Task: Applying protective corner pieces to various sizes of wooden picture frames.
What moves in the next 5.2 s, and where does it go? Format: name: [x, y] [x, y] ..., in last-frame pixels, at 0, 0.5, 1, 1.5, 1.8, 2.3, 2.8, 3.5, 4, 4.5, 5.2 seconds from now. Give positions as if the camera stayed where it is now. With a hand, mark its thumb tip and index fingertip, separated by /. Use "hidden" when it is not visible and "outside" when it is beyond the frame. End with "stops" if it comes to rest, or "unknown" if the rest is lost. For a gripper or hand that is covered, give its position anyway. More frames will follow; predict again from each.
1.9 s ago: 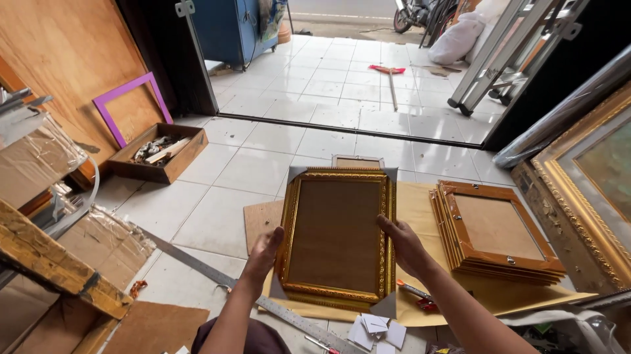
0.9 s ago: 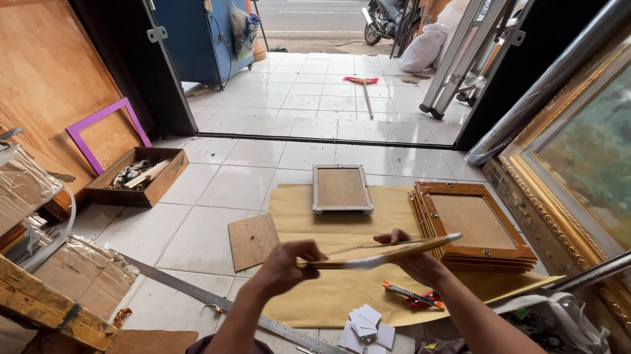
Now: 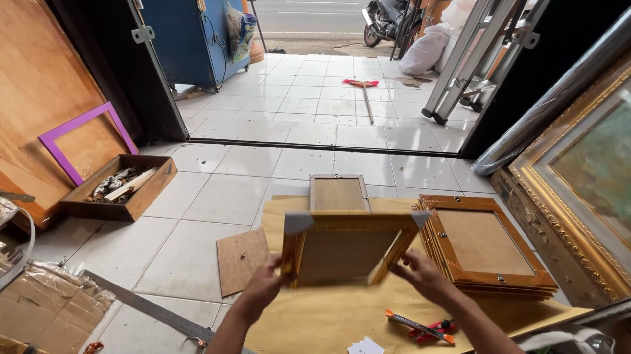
gold picture frame with corner protectors: [347, 250] [354, 237] [347, 198] [341, 196] [339, 211] [337, 218] stops
left hand: [300, 271]/[296, 259] [292, 220]/[299, 204] [318, 200]/[309, 186] [316, 197]/[311, 188] [317, 209]/[310, 201] [314, 216]/[302, 208] [288, 305]/[276, 275] outside outside/[307, 352] [402, 317]/[400, 309] [476, 256]/[470, 261]
right hand: [391, 265]/[385, 263] [404, 234]/[389, 218] [376, 193]/[379, 186] [368, 191]/[374, 187] [368, 211]/[368, 203] [365, 217]/[367, 209] [417, 294]/[411, 293] outside/[430, 353] [439, 339]/[435, 330] [505, 282]/[499, 280] [516, 269]/[505, 269]

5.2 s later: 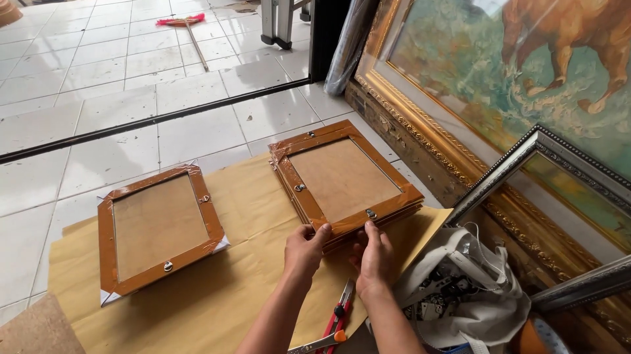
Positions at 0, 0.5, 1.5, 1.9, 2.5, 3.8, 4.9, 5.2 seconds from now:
gold picture frame: [344, 179] [257, 190] outside outside outside outside outside outside
white paper corner protector: hidden hidden outside outside [179, 304] outside [148, 339] [145, 353]
left hand: [326, 227]/[323, 233] [293, 342]/[226, 313] outside outside outside outside outside/[136, 328] outside
right hand: [373, 224]/[362, 228] [330, 246]/[314, 242] outside outside [168, 320]/[181, 268] outside/[152, 333] [158, 353]/[148, 331] outside/[163, 333]

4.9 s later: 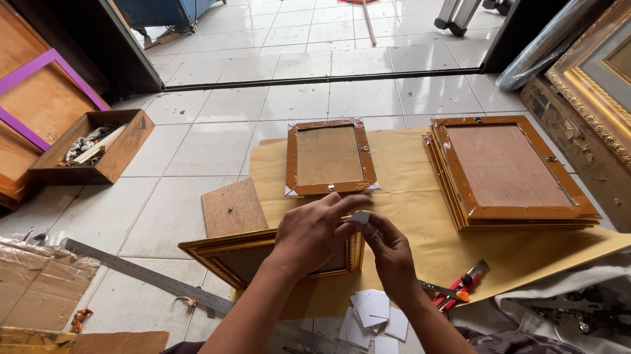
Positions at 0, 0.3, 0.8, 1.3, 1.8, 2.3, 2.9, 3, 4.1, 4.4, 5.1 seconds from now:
gold picture frame: [274, 256] [275, 261] [256, 310] outside outside [248, 353] [237, 351] [238, 346] [262, 305] [262, 308] [247, 313]
metal stapler with orange tips: [442, 290] [442, 290] [405, 264] [391, 295] [371, 341] [373, 339] [386, 316] [397, 314] [383, 293] [385, 275] [419, 319]
white paper corner protector: [359, 218] [363, 223] [359, 296] outside outside outside outside outside [356, 293] [360, 286] [355, 304]
left hand: [364, 224]/[368, 203] [359, 234]/[361, 223] [362, 300]/[354, 289] outside outside outside outside outside [350, 288]/[346, 275] [357, 293]/[351, 276] [350, 300]/[354, 282]
right hand: [366, 229]/[357, 214] [368, 234]/[363, 221] [393, 272]/[395, 265] [406, 326]/[403, 344] outside/[357, 342] outside/[364, 343] outside/[367, 323] outside/[373, 319] [360, 299]/[354, 273] [354, 297]/[363, 284] [408, 263]/[405, 288]

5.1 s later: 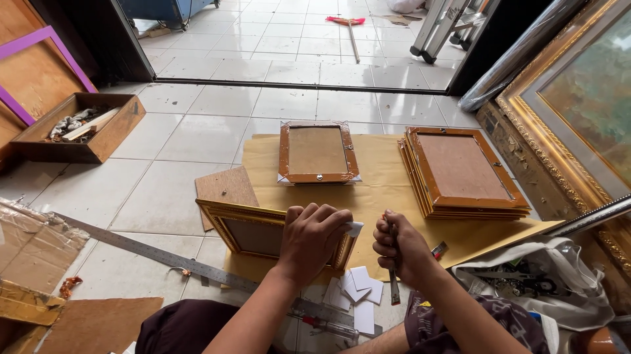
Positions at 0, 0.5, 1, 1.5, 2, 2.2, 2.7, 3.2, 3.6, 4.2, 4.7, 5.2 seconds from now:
gold picture frame: [273, 235] [266, 248] [262, 260] [258, 261] [259, 249] [266, 246] [290, 237] [295, 238] [295, 224] [295, 214] [303, 200] [304, 199]
metal stapler with orange tips: [392, 264] [361, 240] [351, 262] [349, 265] [357, 250] [357, 239] [389, 241] [378, 252] [368, 260] [384, 208] [378, 204] [387, 198]
white paper corner protector: [353, 229] [349, 257] [349, 272] [343, 271] [342, 255] [339, 239] [377, 217] hidden hidden hidden hidden hidden
white paper corner protector: hidden hidden hidden hidden hidden hidden hidden hidden [362, 274] [369, 178] [357, 184] [359, 179]
left hand: [350, 226]/[352, 215] [348, 262]/[345, 247] [343, 271]/[344, 259] [345, 272]/[341, 247] [339, 259]/[334, 238] [269, 239]/[226, 225] [253, 236]/[230, 231] [328, 217]/[314, 215] [326, 209]/[322, 204] [345, 200]/[340, 180] [363, 189]/[340, 181] [365, 183]/[340, 183]
right hand: [388, 211]/[385, 228] [358, 258]/[352, 227] [345, 276]/[344, 254] [338, 275]/[342, 256] [336, 261]/[341, 244] [335, 244]/[333, 234] [374, 217]/[373, 210] [367, 259]/[369, 247] [360, 274]/[365, 264] [387, 185]/[383, 180] [367, 190]/[367, 188] [364, 189]/[371, 184]

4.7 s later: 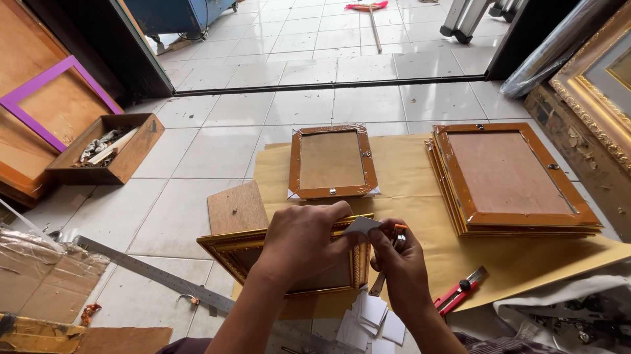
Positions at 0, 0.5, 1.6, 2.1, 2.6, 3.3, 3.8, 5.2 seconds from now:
gold picture frame: [289, 256] [290, 254] [282, 289] outside outside outside outside [261, 318]
metal stapler with orange tips: [390, 254] [401, 250] [407, 280] outside outside outside outside [390, 309]
white paper corner protector: [362, 226] [363, 222] [372, 258] outside outside outside outside [355, 308]
left hand: [367, 240]/[339, 225] [370, 231]/[338, 229] [375, 268]/[375, 251] outside/[375, 343] outside outside outside [352, 312]/[347, 289]
right hand: [375, 235]/[376, 231] [370, 236]/[379, 230] [382, 268]/[378, 260] [427, 300]/[425, 325] outside outside outside [360, 309]/[365, 286]

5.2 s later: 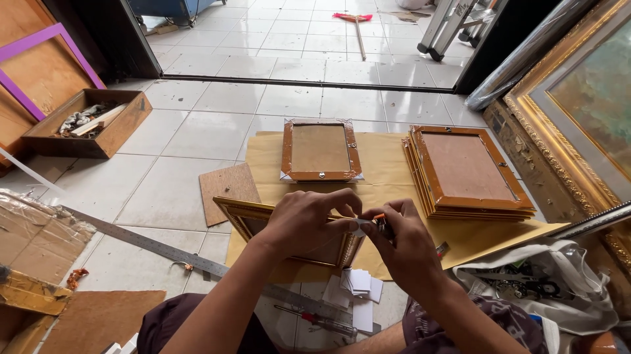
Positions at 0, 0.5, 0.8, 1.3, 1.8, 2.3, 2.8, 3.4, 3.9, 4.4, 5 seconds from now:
gold picture frame: [288, 233] [280, 247] [268, 270] [265, 275] [267, 272] [281, 244] [310, 236] [298, 214] [298, 206] [296, 203] [299, 196]
metal stapler with orange tips: [384, 228] [405, 262] [378, 255] [349, 288] [345, 279] [377, 248] [399, 242] [363, 258] [367, 251] [413, 208] [381, 209]
white paper corner protector: [359, 227] [356, 254] [352, 285] [353, 306] [357, 297] [357, 247] [389, 210] hidden hidden hidden hidden
white paper corner protector: hidden hidden hidden hidden hidden hidden hidden hidden [358, 260] [387, 179] [359, 187]
left hand: [359, 226]/[353, 214] [343, 250]/[346, 247] [343, 286]/[346, 279] [339, 307]/[342, 296] [338, 291]/[333, 293] [346, 250]/[331, 222] [261, 228]/[262, 226] [336, 207]/[322, 200] [338, 198]/[322, 192] [349, 193]/[346, 182] [367, 188]/[353, 182]
right hand: [363, 226]/[365, 216] [395, 212]/[375, 232] [381, 270]/[370, 265] [350, 308]/[346, 279] [352, 292]/[345, 273] [356, 252]/[351, 239] [386, 211]/[382, 205] [361, 286]/[357, 262] [365, 255]/[366, 253] [399, 180]/[394, 178] [364, 193]/[365, 202]

